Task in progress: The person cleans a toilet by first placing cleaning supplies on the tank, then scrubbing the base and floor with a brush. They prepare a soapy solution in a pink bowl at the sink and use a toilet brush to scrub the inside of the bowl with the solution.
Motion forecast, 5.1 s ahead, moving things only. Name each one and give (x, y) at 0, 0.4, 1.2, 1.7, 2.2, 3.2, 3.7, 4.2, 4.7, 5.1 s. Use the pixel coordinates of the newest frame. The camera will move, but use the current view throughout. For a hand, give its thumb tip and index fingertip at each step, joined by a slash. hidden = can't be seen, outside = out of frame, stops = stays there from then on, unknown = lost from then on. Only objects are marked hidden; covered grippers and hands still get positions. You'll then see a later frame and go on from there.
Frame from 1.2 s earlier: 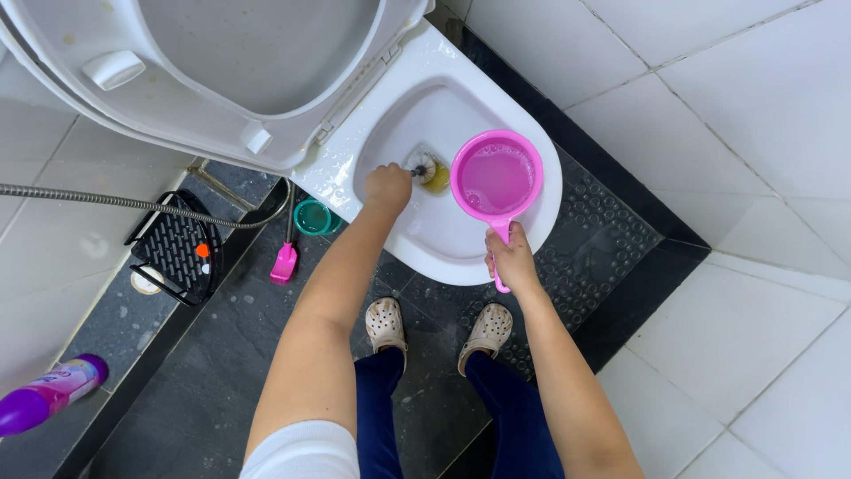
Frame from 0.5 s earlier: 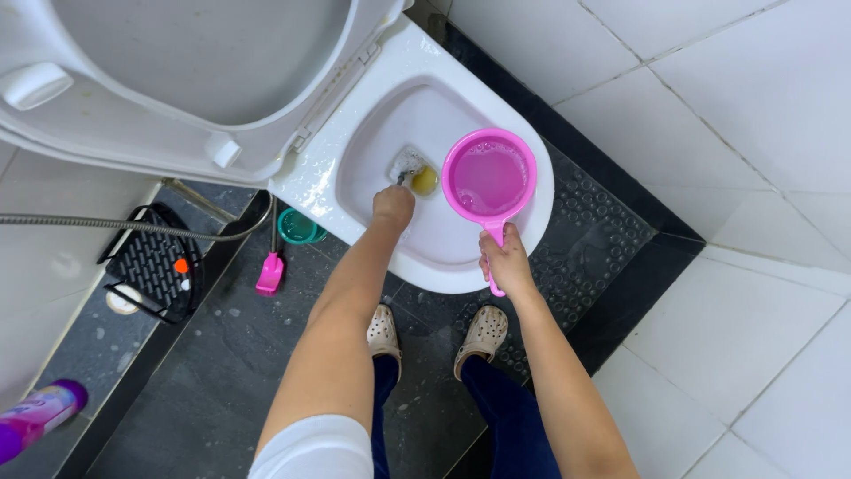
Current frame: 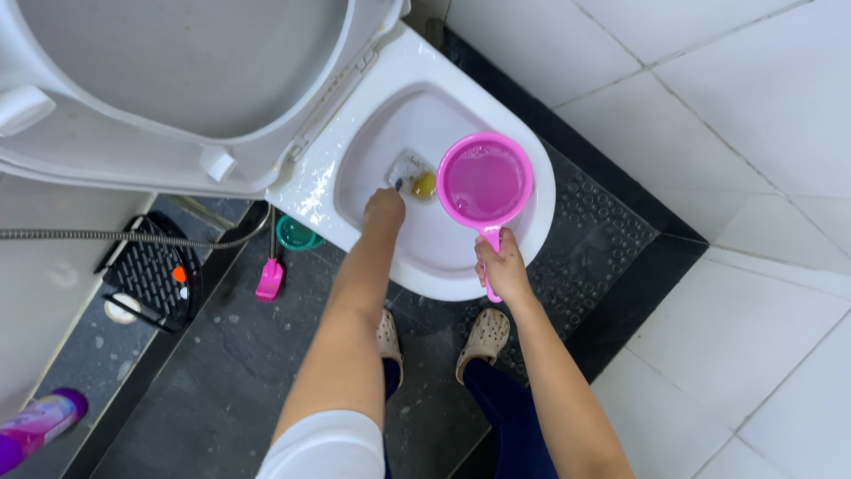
pink plastic water dipper: (485, 188) (494, 189) (546, 201) (520, 213) (498, 208) stops
toilet brush with dark handle: (400, 182) (402, 182) (444, 197) (417, 160) (413, 175) (411, 179) (414, 176) stops
left hand: (391, 200)/(391, 199) (374, 202)/(373, 204) (422, 220)/(413, 217) (395, 173)/(397, 171) (389, 192)/(393, 190) (389, 195)/(391, 189) (417, 180)/(420, 177) (397, 169)/(399, 164) (402, 170)/(406, 169) (414, 182)/(417, 179)
right hand: (476, 238)/(482, 238) (483, 236)/(488, 236) (528, 249)/(533, 250) (508, 262)/(513, 260) (492, 253)/(497, 254) stops

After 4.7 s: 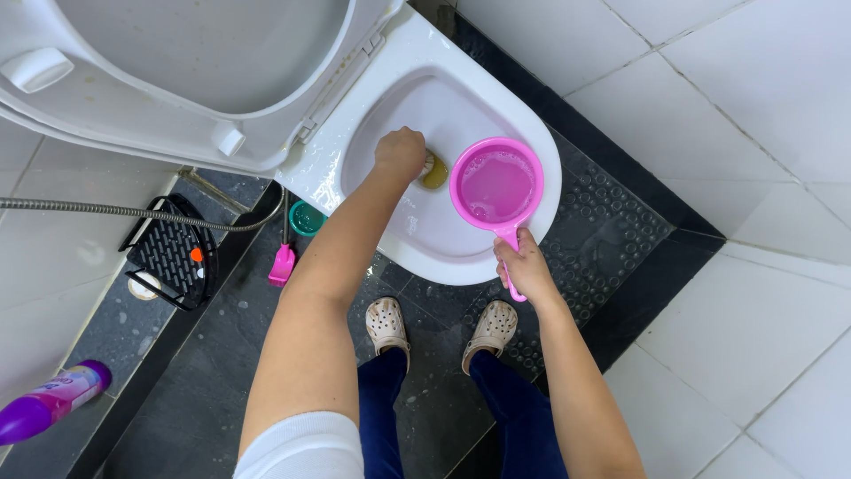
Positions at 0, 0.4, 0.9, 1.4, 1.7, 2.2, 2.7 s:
toilet brush with dark handle: (427, 162) (423, 165) (420, 168) (416, 176) (418, 171) (420, 176) (423, 181)
left hand: (407, 157)/(411, 156) (419, 170)/(422, 167) (412, 183)/(409, 180) (406, 195)/(406, 195) (405, 193)/(402, 185) (425, 184)/(424, 183) (426, 200)/(425, 192)

